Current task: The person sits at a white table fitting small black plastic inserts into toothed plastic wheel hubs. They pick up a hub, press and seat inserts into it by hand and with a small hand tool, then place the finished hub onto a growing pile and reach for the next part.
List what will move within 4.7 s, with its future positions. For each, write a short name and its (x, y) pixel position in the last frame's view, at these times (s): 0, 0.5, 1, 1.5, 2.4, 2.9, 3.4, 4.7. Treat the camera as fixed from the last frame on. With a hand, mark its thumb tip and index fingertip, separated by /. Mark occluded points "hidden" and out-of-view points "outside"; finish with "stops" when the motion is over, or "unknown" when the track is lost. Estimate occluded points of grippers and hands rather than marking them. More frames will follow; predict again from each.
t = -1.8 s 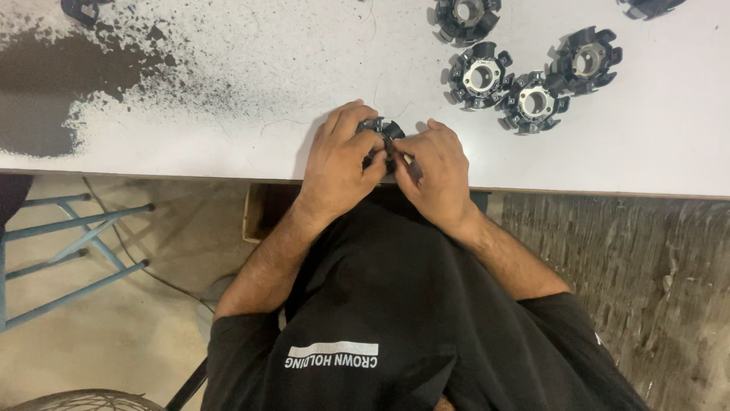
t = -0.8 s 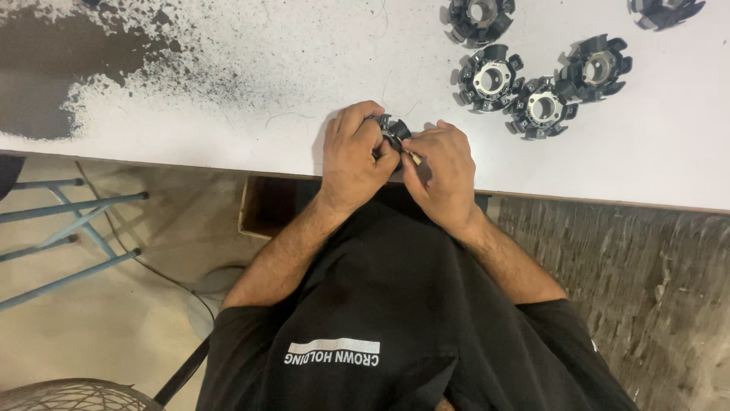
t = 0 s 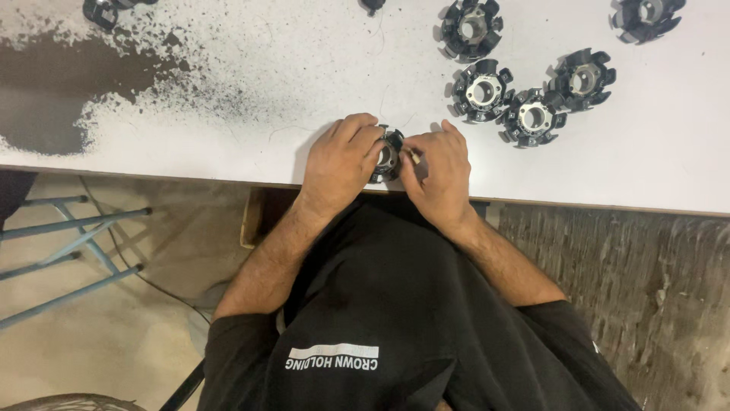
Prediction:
small blade with taped handle: (412, 153) (413, 151) (415, 151) (416, 164) (407, 162) (404, 162) (444, 146) hidden
black toothed hub with metal centre: (381, 154) (384, 155) (384, 155) (391, 157) (392, 156) (392, 157) (385, 153) (487, 101)
black toothed hub with bright metal centre: (533, 118) (533, 118) (533, 118) (533, 118) (533, 118) (533, 118) (533, 118) (609, 63)
left hand: (380, 146)/(379, 130) (377, 143)/(377, 131) (376, 143)/(376, 132) (378, 146)/(378, 136) (378, 150)/(375, 144) (373, 156)/(372, 152) (357, 137)/(345, 111) (490, 135)/(517, 79)
right hand: (405, 154)/(409, 144) (405, 156)/(409, 144) (405, 156)/(408, 141) (404, 164)/(409, 152) (400, 166)/(404, 154) (399, 167)/(401, 155) (433, 154)/(441, 142) (550, 93)/(596, 68)

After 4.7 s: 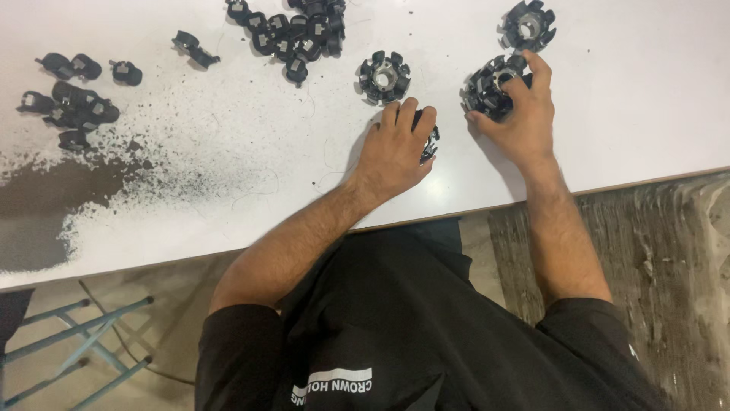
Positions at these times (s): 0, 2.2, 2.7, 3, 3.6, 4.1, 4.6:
small blade with taped handle: hidden hidden (396, 168) (387, 167) (435, 147) (395, 174) (400, 164)
bunch of small black inserts: (73, 105) (73, 105) (73, 105) (73, 105) (73, 105) (73, 105) (136, 64)
left hand: (428, 161)/(431, 111) (650, 92)/outside (358, 158)/(346, 128) (284, 176)/(276, 163) (358, 225)/(357, 188) (170, 166)/(75, 127) (178, 60)/(131, 14)

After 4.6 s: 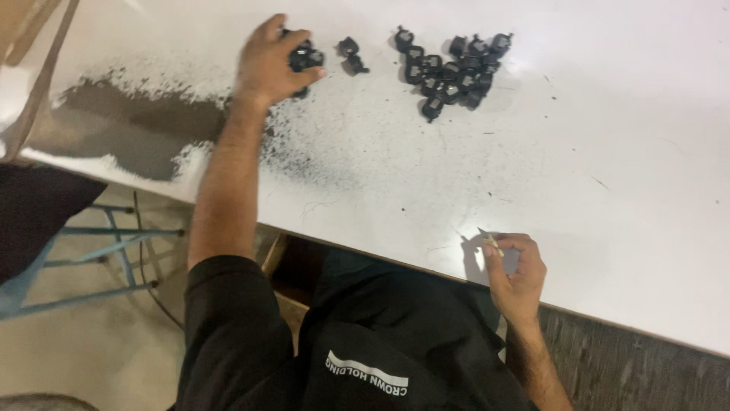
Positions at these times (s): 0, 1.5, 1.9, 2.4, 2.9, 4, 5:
small blade with taped handle: (490, 241) (481, 253) (469, 251) (469, 254) (455, 283) (454, 286) (479, 252)
bunch of small black inserts: (297, 57) (452, 195) stops
left hand: (336, 71)/(318, 21) (440, 265)/(449, 248) (438, 269)/(444, 260) (408, 280)/(407, 268) (433, 270)/(432, 258) (433, 268)/(432, 262) (426, 265)/(427, 246)
right hand: (488, 246)/(499, 244) (478, 268)/(480, 257) (446, 274)/(459, 257) (439, 273)/(458, 260) (451, 282)/(459, 280) (447, 285)/(453, 286) (455, 278)/(464, 262)

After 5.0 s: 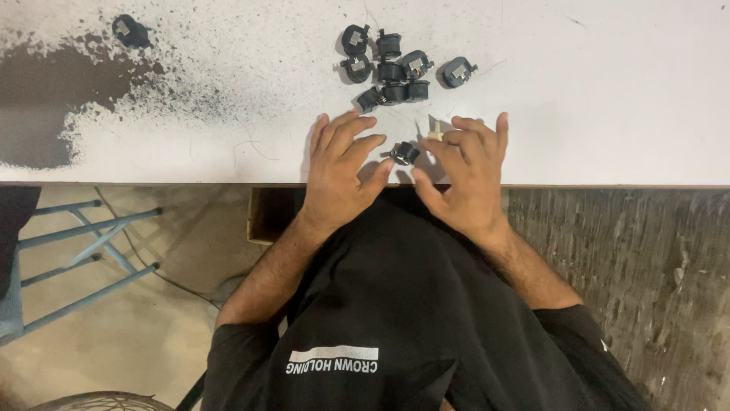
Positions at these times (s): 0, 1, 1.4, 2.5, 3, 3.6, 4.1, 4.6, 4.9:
small blade with taped handle: (435, 130) (424, 132) (415, 180) (434, 130) (432, 131) (417, 180) (413, 180) (412, 181) (403, 179)
small black plastic insert: (404, 153) (406, 155) (405, 159) (521, 93) stops
small black plastic insert: (368, 99) (368, 99) (368, 99) (386, 151) (398, 151) stops
left hand: (385, 164)/(381, 143) (386, 166)/(379, 161) (395, 170)/(387, 167) (378, 162)/(384, 135) (390, 170)/(384, 160) stops
right hand: (420, 170)/(425, 148) (410, 174)/(416, 150) (411, 181)/(415, 174) (414, 175)/(420, 145) (413, 172)/(424, 151) (412, 178)/(416, 171) (408, 177)/(411, 173) (407, 179)/(410, 175) (404, 185)/(410, 185)

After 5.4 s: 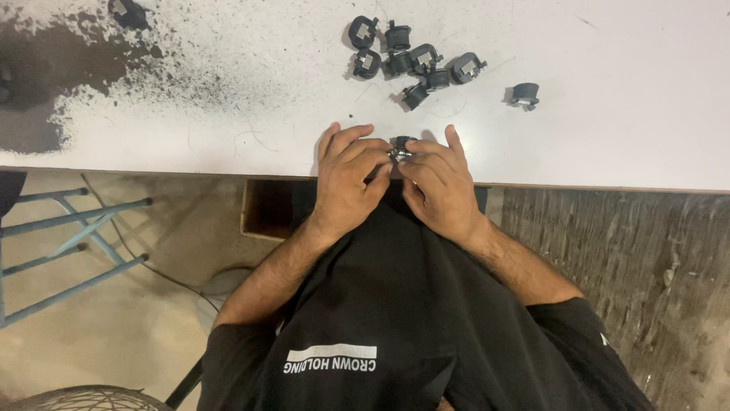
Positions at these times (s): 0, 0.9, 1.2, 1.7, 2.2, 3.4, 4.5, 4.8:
small blade with taped handle: (413, 159) (425, 127) (426, 129) (425, 130) (429, 128) (504, 124) (445, 147) (422, 177)
small black plastic insert: (401, 147) (408, 148) (407, 148) (408, 149) (408, 150) (531, 114) (542, 127) (542, 127)
small black plastic insert: (467, 69) (467, 69) (467, 69) (467, 69) (467, 69) hidden (412, 151) (411, 152)
left hand: (385, 167)/(386, 161) (391, 153)/(388, 149) (385, 155)/(384, 156) (393, 157)/(392, 153) (387, 155)/(383, 152) (468, 65)/(495, 49) (398, 165)/(395, 160) (398, 166)/(394, 165)
right hand: (411, 176)/(407, 173) (404, 164)/(417, 143) (403, 162)/(418, 144) (402, 166)/(418, 148) (408, 168)/(421, 143) (502, 148)/(497, 136) (427, 170)/(431, 158) (417, 178)/(424, 171)

